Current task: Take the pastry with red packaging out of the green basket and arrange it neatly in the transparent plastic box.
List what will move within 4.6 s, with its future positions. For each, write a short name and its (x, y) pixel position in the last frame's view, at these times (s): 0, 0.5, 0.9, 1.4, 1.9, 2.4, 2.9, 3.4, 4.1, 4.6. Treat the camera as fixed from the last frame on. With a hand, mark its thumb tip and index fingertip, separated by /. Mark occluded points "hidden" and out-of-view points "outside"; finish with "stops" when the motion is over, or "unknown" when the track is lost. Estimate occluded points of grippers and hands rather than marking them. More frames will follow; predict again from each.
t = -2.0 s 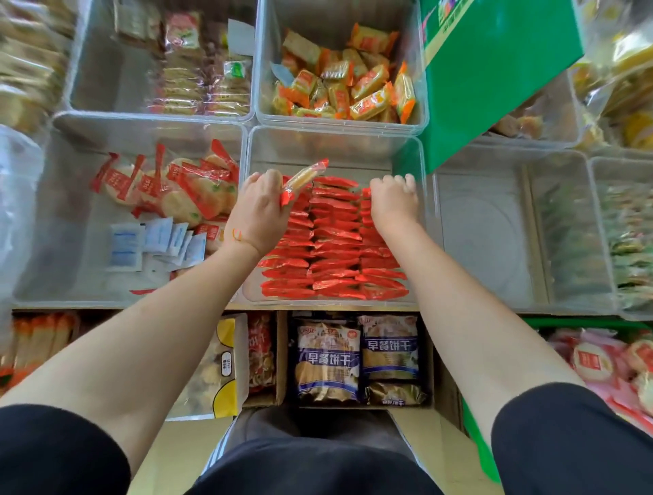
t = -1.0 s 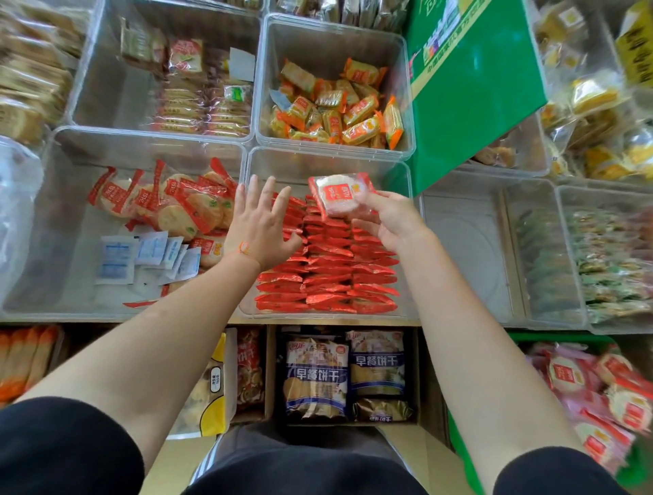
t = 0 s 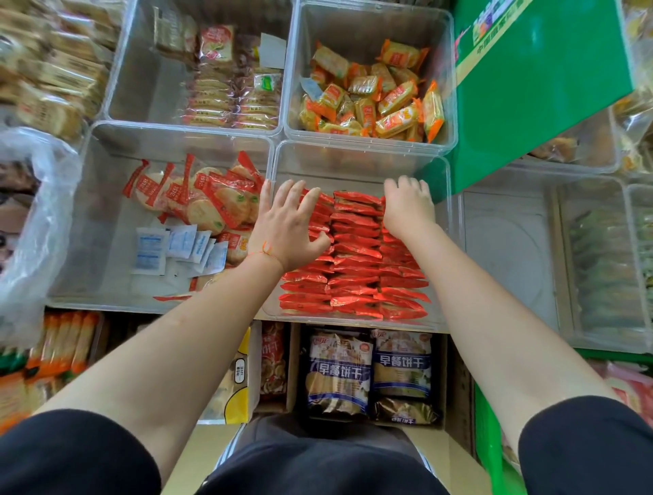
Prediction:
round pastry in red wrapper: (618, 399) (618, 399) (618, 399) (618, 399) (618, 400) (642, 432) (589, 461) (579, 458) (542, 430) (337, 372)
round pastry in red wrapper: (641, 480) (641, 480) (641, 480) (641, 480) (641, 480) (641, 480) (641, 480) (638, 473) (602, 433) (388, 367)
left hand: (326, 231)/(313, 188) (326, 232)/(315, 191) (372, 298)/(363, 300) (515, 437)/(507, 436) (593, 451)/(587, 453) outside/(617, 410) (602, 455)/(577, 445) (587, 452)/(561, 438) (537, 434)/(520, 410) (348, 390)/(355, 366)
right hand: (398, 201)/(393, 184) (359, 224)/(352, 207) (400, 312)/(394, 295) (552, 422)/(541, 401) (620, 425)/(618, 384) outside/(638, 433) (630, 473)/(608, 414) outside/(638, 450) (608, 419)/(601, 400) (387, 361)/(382, 340)

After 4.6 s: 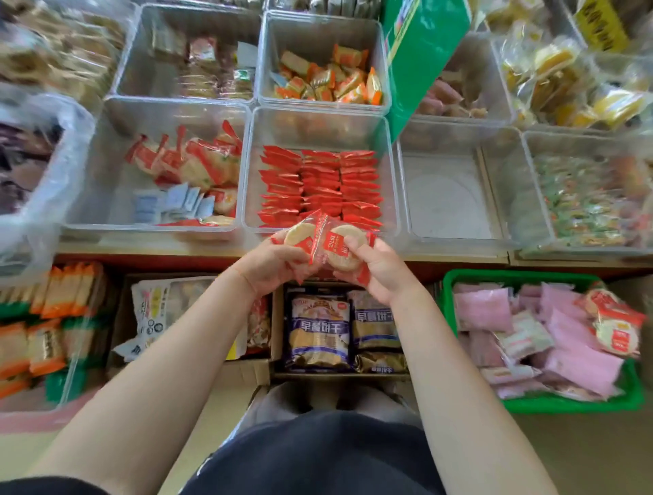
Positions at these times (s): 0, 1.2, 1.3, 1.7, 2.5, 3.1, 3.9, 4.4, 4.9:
round pastry in red wrapper: (304, 240) (275, 116) (275, 116) (278, 119) (292, 126) (281, 134) stops
round pastry in red wrapper: (346, 248) (294, 131) (288, 134) (289, 143) hidden hidden hidden hidden hidden
left hand: (315, 261)/(320, 244) (270, 124)/(266, 126) (270, 125)/(267, 126) (271, 127)/(268, 132) (279, 151)/(257, 116) (272, 153)/(260, 118) (270, 149)/(261, 118) (289, 161)/(286, 158) (402, 286)/(404, 292)
right hand: (344, 240)/(342, 236) (312, 140)/(298, 125) (306, 141)/(296, 127) (306, 150)/(293, 146) (306, 124)/(302, 121) (294, 142)/(292, 137) (273, 166)/(276, 139) (327, 196)/(323, 197) (428, 271)/(418, 273)

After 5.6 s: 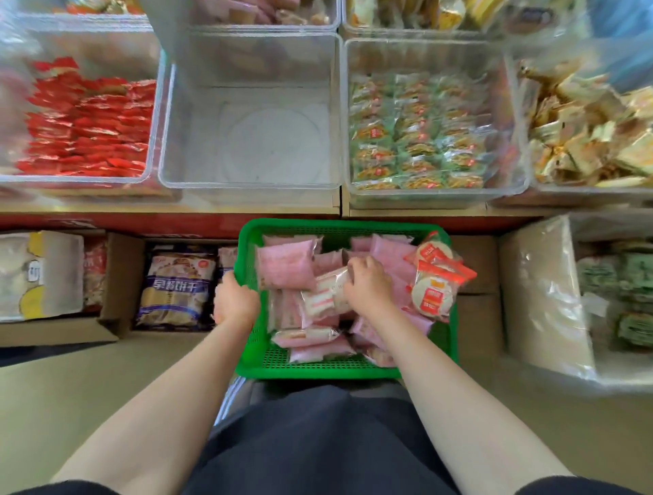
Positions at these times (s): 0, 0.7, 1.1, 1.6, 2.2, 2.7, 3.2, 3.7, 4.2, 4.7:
green plastic basket: (345, 299) (340, 302) (340, 302) (340, 302) (340, 302) (340, 302) (346, 297) (409, 287) stops
round pastry in red wrapper: (434, 294) (442, 279) (443, 277) (379, 282) (352, 287) (355, 287) (341, 275) (231, 264) outside outside
round pastry in red wrapper: hidden hidden hidden (436, 279) (417, 265) (355, 294) (348, 287) (254, 278) (48, 169) (71, 126)
pastry in pink wrapper: (329, 293) (342, 291) hidden hidden hidden (329, 300) stops
left hand: (243, 289)/(236, 281) (341, 271)/(337, 259) (364, 279)/(369, 275) (379, 279)/(369, 268) (347, 280)/(338, 271) (305, 250)/(314, 262) (255, 278)/(251, 288) (222, 245)/(241, 258) outside/(21, 181) outside
right hand: (351, 280)/(351, 265) (407, 293)/(395, 253) (397, 269)/(398, 258) (405, 247)/(407, 231) (411, 257)/(419, 264) (350, 272)/(356, 272) (345, 265)/(345, 266) (245, 249)/(246, 251) (44, 152)/(50, 156) (59, 124)/(87, 128)

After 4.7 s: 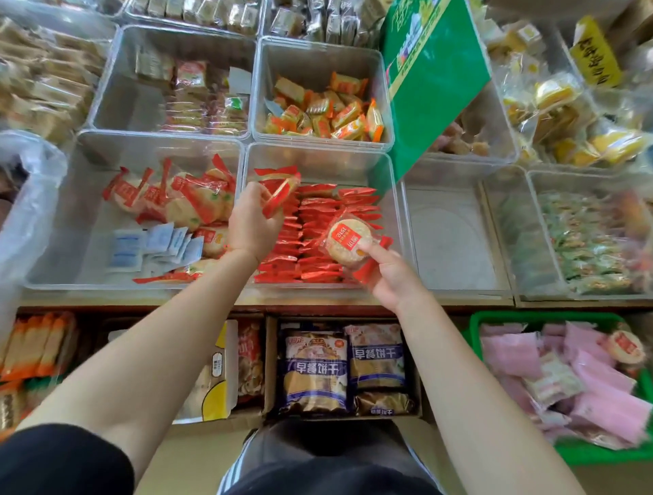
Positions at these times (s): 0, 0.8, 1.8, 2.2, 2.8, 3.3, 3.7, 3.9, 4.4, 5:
green plastic basket: (571, 386) (571, 386) (571, 386) (571, 386) (571, 386) (571, 386) (571, 386) (571, 386) (571, 386) (558, 382)
round pastry in red wrapper: (279, 191) (277, 161) (320, 151) (323, 173) (315, 172) (308, 178) hidden hidden hidden hidden
round pastry in red wrapper: (350, 241) (322, 172) (315, 181) (315, 181) hidden hidden hidden hidden hidden hidden
left hand: (282, 208)/(271, 204) (267, 166)/(259, 172) (282, 184)/(270, 168) (281, 184)/(269, 172) (281, 184)/(270, 176) (281, 185)/(271, 178) (282, 185)/(273, 177) (285, 194)/(276, 185) (414, 302)/(410, 309) (491, 399)/(470, 380)
right hand: (355, 243)/(353, 240) (340, 170)/(327, 162) (329, 155)/(332, 143) (342, 174)/(336, 169) (328, 180)/(324, 179) (322, 181)/(317, 178) (306, 195)/(311, 174) (312, 217)/(310, 198) (433, 294)/(424, 296) (577, 394)/(545, 357)

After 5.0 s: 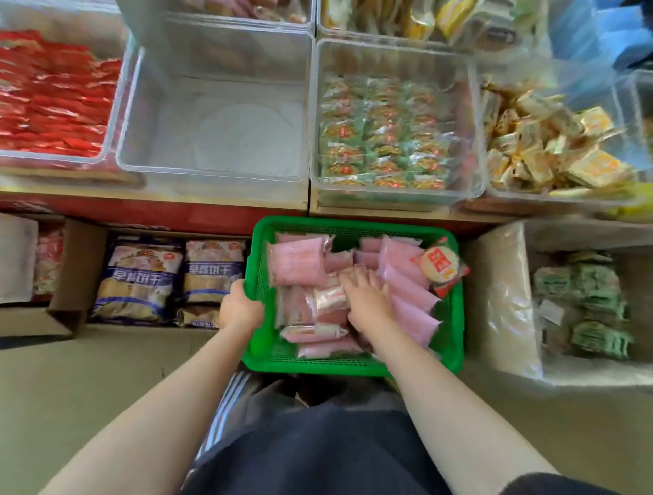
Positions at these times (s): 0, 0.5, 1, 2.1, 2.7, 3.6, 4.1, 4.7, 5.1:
round pastry in red wrapper: (440, 264) (440, 264) (419, 264) (374, 253) (363, 252) (199, 244) outside outside outside
round pastry in red wrapper: hidden hidden hidden hidden (430, 243) (231, 251) outside (34, 78) (72, 22)
left hand: (255, 303)/(246, 286) (339, 290)/(336, 264) (372, 279)/(366, 251) (379, 254)/(373, 256) (369, 262)/(367, 263) (213, 250)/(213, 234) outside outside outside
right hand: (361, 307)/(342, 269) (379, 263)/(378, 249) (408, 264)/(412, 264) (444, 262)/(441, 246) (438, 240)/(435, 243) (228, 217)/(230, 233) outside/(3, 167) (36, 73)/(57, 78) (84, 19)/(81, 19)

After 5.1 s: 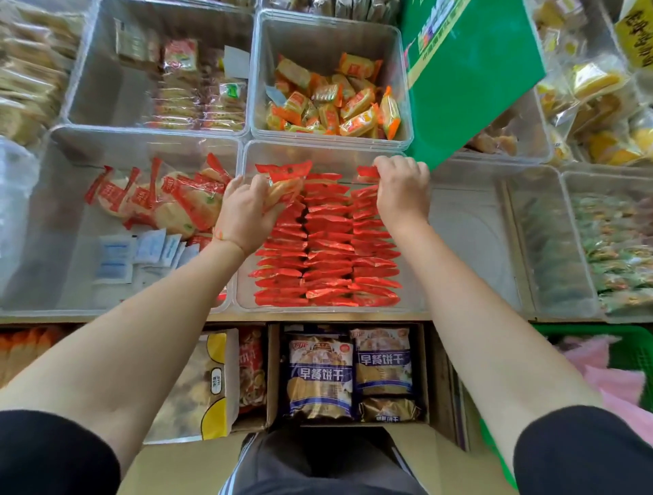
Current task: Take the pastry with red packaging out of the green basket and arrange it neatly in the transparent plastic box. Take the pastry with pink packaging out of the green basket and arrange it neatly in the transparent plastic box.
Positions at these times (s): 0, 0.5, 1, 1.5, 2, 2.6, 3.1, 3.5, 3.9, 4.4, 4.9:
round pastry in red wrapper: (284, 187) (289, 188) (355, 150) (362, 171) (361, 177) (368, 181) (368, 181) (368, 181) hidden hidden hidden
round pastry in red wrapper: (373, 173) (346, 175) hidden hidden hidden hidden hidden hidden hidden hidden hidden
pastry in pink wrapper: (530, 374) (530, 374) (530, 374) (530, 374) (530, 374) (530, 374) (530, 374) (530, 374) (525, 374) (539, 360) (544, 396)
left hand: (281, 203)/(263, 195) (280, 204)/(264, 197) (269, 212)/(272, 177) (269, 212)/(271, 183) (269, 211)/(271, 188) (270, 211)/(271, 188) (299, 234)/(292, 226) (446, 367)/(446, 368) (533, 412)/(524, 406) (535, 405)/(520, 401) (555, 403)/(536, 398)
right hand: (392, 174)/(383, 171) (342, 167)/(337, 159) (370, 147)/(364, 139) (366, 178)/(358, 171) (349, 198)/(350, 174) (337, 203)/(363, 176) (361, 267)/(353, 265) (493, 352)/(484, 354) (538, 407)/(538, 361) (570, 372)/(557, 362) (581, 374)/(563, 379)

